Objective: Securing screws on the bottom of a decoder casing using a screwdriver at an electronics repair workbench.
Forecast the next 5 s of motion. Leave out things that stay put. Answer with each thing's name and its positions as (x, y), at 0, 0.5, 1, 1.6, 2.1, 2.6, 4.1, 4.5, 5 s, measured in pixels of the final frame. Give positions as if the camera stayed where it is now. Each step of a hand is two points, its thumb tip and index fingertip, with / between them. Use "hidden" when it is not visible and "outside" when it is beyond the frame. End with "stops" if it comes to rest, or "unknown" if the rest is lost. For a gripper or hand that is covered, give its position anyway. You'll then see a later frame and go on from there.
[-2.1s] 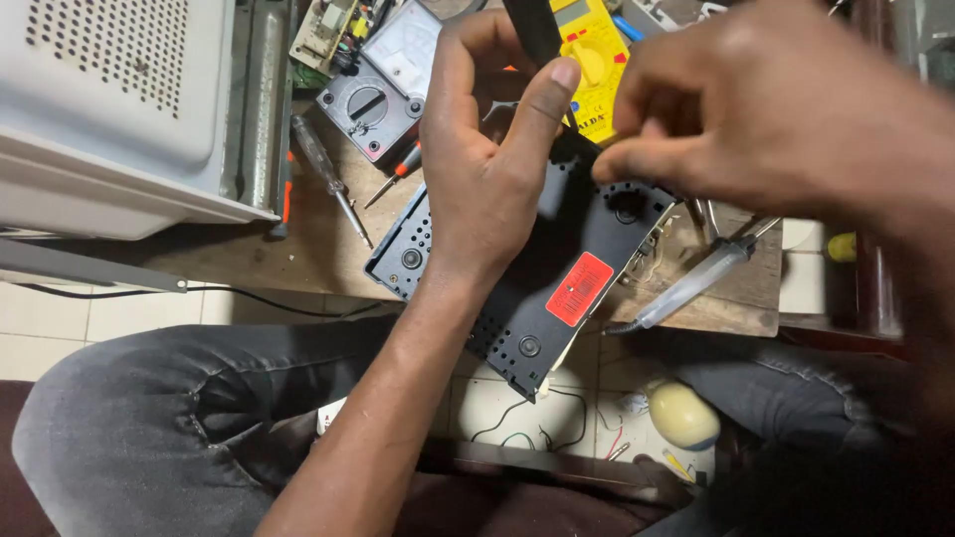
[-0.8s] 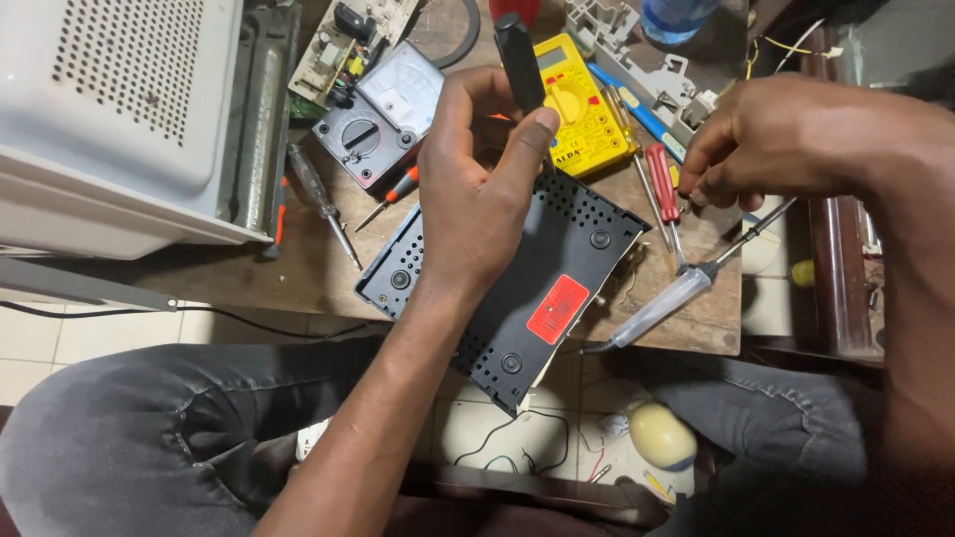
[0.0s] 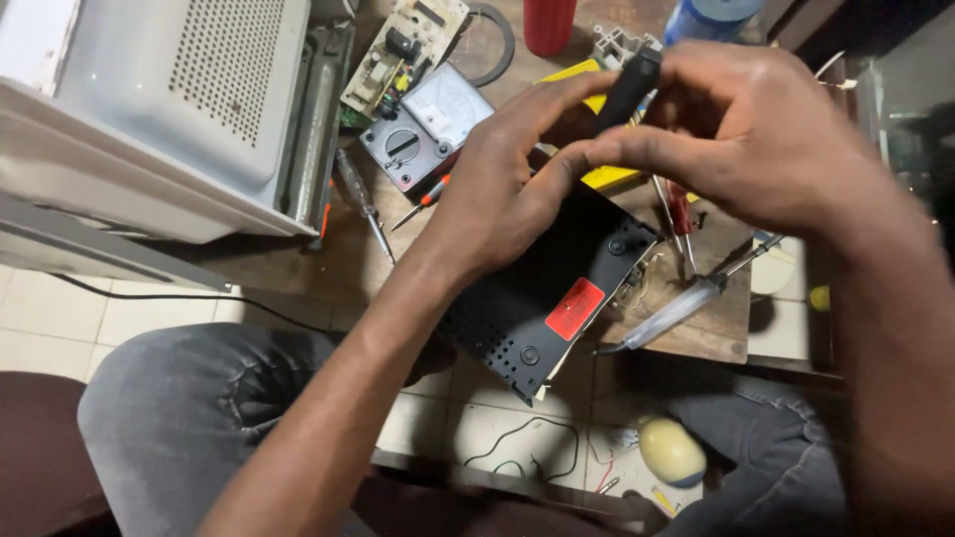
black-handled screwdriver: (621, 101) (484, 196) (407, 221) (381, 270) (384, 278) hidden (348, 282) (353, 280) (362, 265)
black decoder casing with red label: (537, 276) (537, 276) (484, 303) (503, 239) (500, 194) (489, 194) (487, 223) (490, 220) (493, 229)
left hand: (601, 144)/(612, 79) (369, 280)/(338, 202) (431, 323)/(396, 259) (443, 317)/(390, 250) (447, 313)/(386, 248) (431, 338)/(383, 292) (355, 305)/(365, 258) (363, 302)/(363, 261) (365, 301)/(381, 217)
right hand: (589, 153)/(618, 122) (451, 218)/(471, 204) (376, 239)/(403, 226) (349, 291)/(381, 263) (372, 310)/(376, 279) (368, 299)/(402, 275) (313, 315)/(362, 276) (309, 303)/(361, 280) (332, 289)/(367, 268)

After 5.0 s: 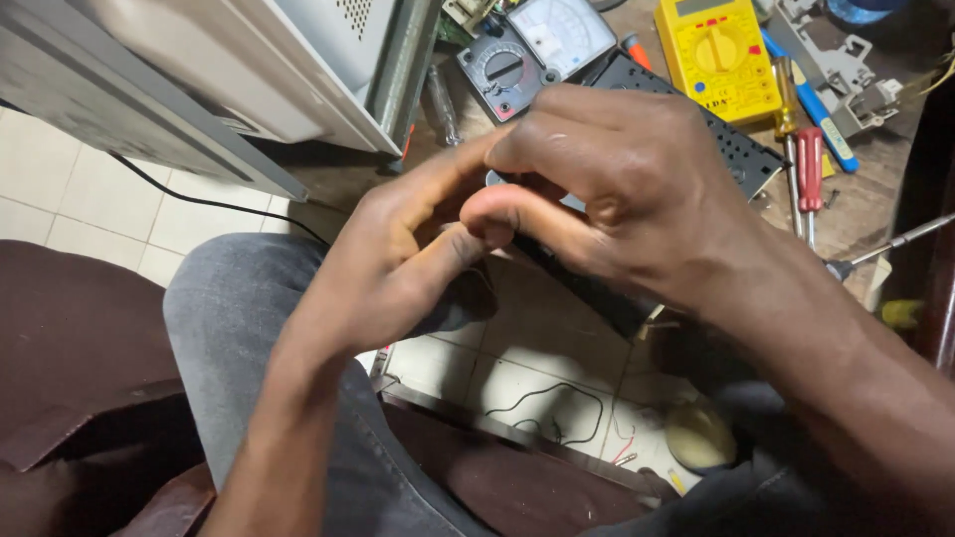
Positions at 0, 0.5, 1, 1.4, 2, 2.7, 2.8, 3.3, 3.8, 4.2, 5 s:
black-handled screwdriver: (495, 182) (485, 194) (485, 182) (495, 179) (480, 192) (468, 194) (469, 198) (487, 181) (488, 183) (489, 185) (486, 203)
black decoder casing with red label: (701, 149) (672, 146) (673, 136) (696, 143) (678, 163) (677, 155) (671, 154) (711, 159) (678, 152) (711, 156) (698, 128)
left hand: (499, 222)/(517, 132) (467, 224)/(494, 166) (490, 204)/(487, 165) (508, 209)/(523, 152) (457, 231)/(478, 183) (484, 216)/(482, 126) (483, 216)/(480, 122) (472, 208)/(474, 165) (494, 216)/(500, 217) (465, 237)/(494, 172) (492, 221)/(503, 223)
right hand: (461, 203)/(501, 186) (429, 209)/(509, 186) (468, 201)/(480, 170) (487, 192)/(491, 162) (426, 211)/(498, 181) (457, 202)/(455, 181) (450, 215)/(451, 193) (441, 187)/(484, 177) (470, 218)/(452, 191) (442, 201)/(503, 166) (491, 202)/(456, 189)

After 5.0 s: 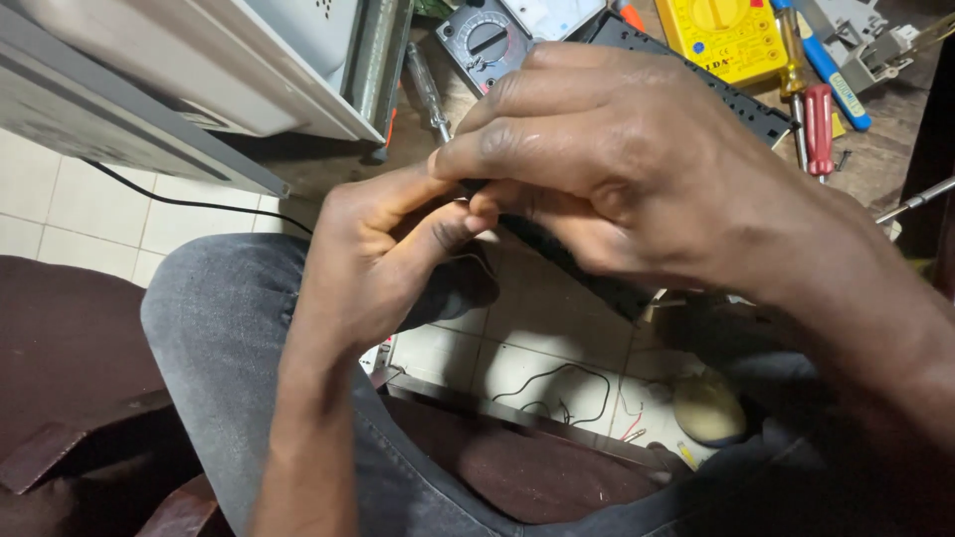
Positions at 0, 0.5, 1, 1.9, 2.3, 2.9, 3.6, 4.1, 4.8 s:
black-handled screwdriver: (472, 188) (480, 156) (473, 185) (472, 162) (472, 152) (467, 181) (405, 133) (408, 142) (437, 155)
black decoder casing with red label: (701, 90) (722, 124) (712, 98) (722, 122) (557, 179) (692, 126) (641, 126) stops
left hand: (480, 207)/(493, 209) (475, 190)/(473, 159) (480, 205)/(500, 185) (482, 197)/(493, 152) (474, 190)/(454, 176) (477, 211)/(467, 193) (435, 153)/(420, 124) (442, 168)/(412, 112) (470, 184)/(447, 128)
right hand: (476, 187)/(436, 176) (438, 181)/(490, 139) (475, 190)/(418, 169) (428, 181)/(429, 173) (439, 170)/(455, 140) (443, 196)/(420, 160) (495, 209)/(520, 198) (623, 124)/(611, 131) (859, 150)/(853, 144)

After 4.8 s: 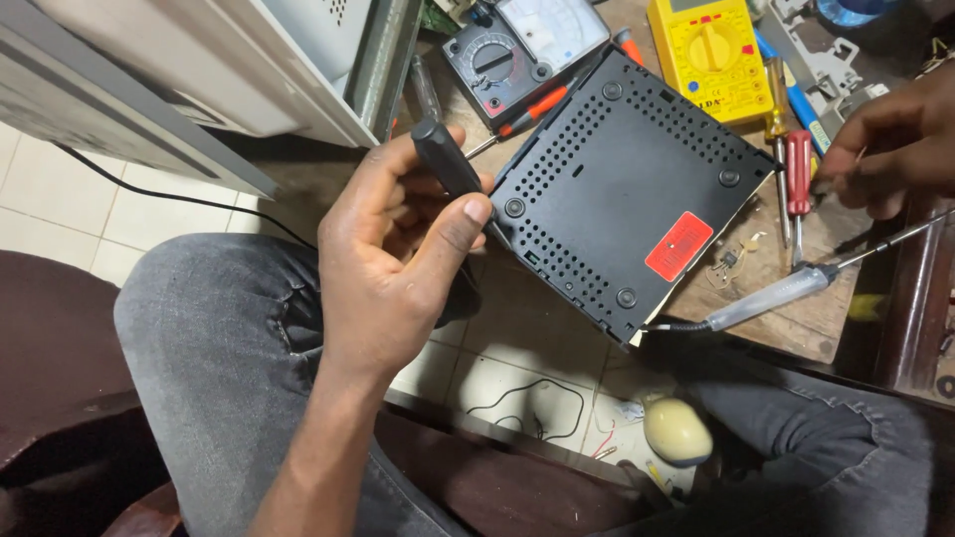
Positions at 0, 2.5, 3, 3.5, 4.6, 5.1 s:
black-handled screwdriver: (452, 169) (593, 249) (605, 277) (615, 267) (587, 260) (573, 285)
black decoder casing with red label: (627, 194) (614, 176) (622, 179) (626, 187) (646, 184) (635, 177)
left hand: (485, 200)/(463, 143) (577, 278)/(606, 222) (586, 302)/(616, 251) (577, 288)/(613, 246) (563, 281)/(577, 247) (567, 279)/(593, 257)

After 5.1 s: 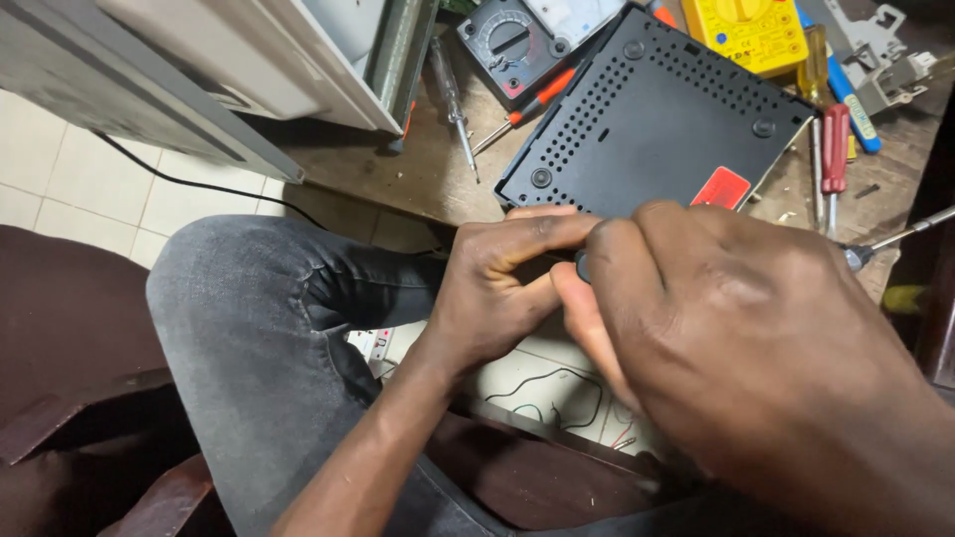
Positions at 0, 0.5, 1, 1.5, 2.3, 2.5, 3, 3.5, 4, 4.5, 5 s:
black-handled screwdriver: (585, 265) (608, 258) (617, 247) (590, 253) (668, 238) (662, 227) (643, 248) (633, 247) (646, 229) (645, 242) (628, 221)
black decoder casing with red label: (649, 157) (654, 152) (654, 152) (651, 155) (658, 162) (658, 163) (662, 159) (673, 156) (675, 149) (672, 141) (666, 150)
left hand: (580, 261)/(606, 238) (623, 287)/(645, 231) (602, 262)/(623, 225) (574, 256)/(606, 230) (615, 258)/(647, 224) (613, 254)/(641, 236) (629, 265)/(643, 226) (604, 266)/(632, 233) (618, 260)/(660, 214) (624, 262)/(646, 238) (598, 241)/(621, 239)
right hand: (557, 283)/(656, 308) (608, 296)/(662, 268) (588, 301)/(666, 250) (577, 258)/(651, 289) (604, 255)/(729, 265) (609, 233)/(758, 289) (611, 267)/(712, 276) (573, 272)/(733, 298) (593, 228)/(717, 275) (647, 273)/(699, 253) (584, 223)/(714, 276)

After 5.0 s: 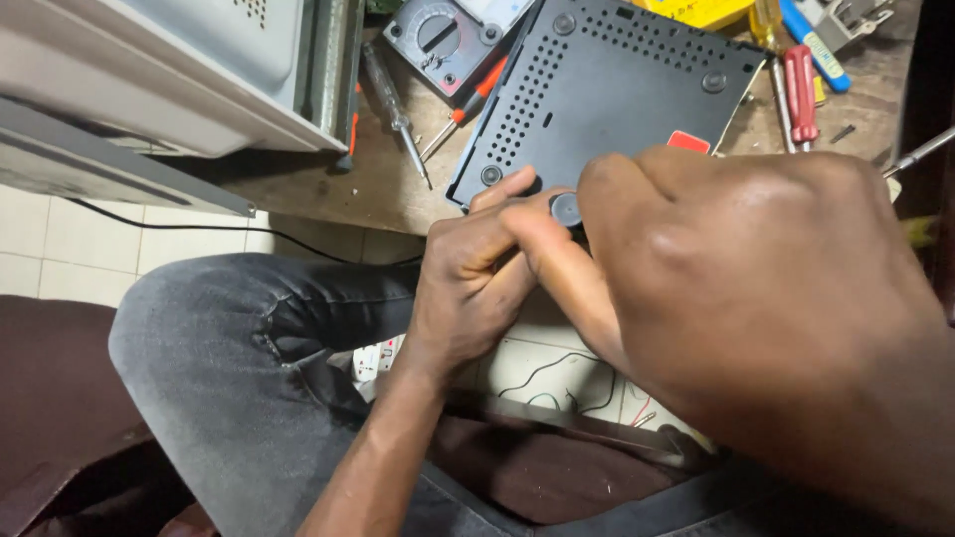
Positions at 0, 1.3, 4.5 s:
black-handled screwdriver: (567, 210) (570, 240) (593, 210)
left hand: (545, 233)/(569, 228) (559, 249)/(582, 220) (557, 253)/(600, 204)
right hand: (518, 220)/(656, 260) (535, 276)/(643, 255) (554, 273)/(699, 246)

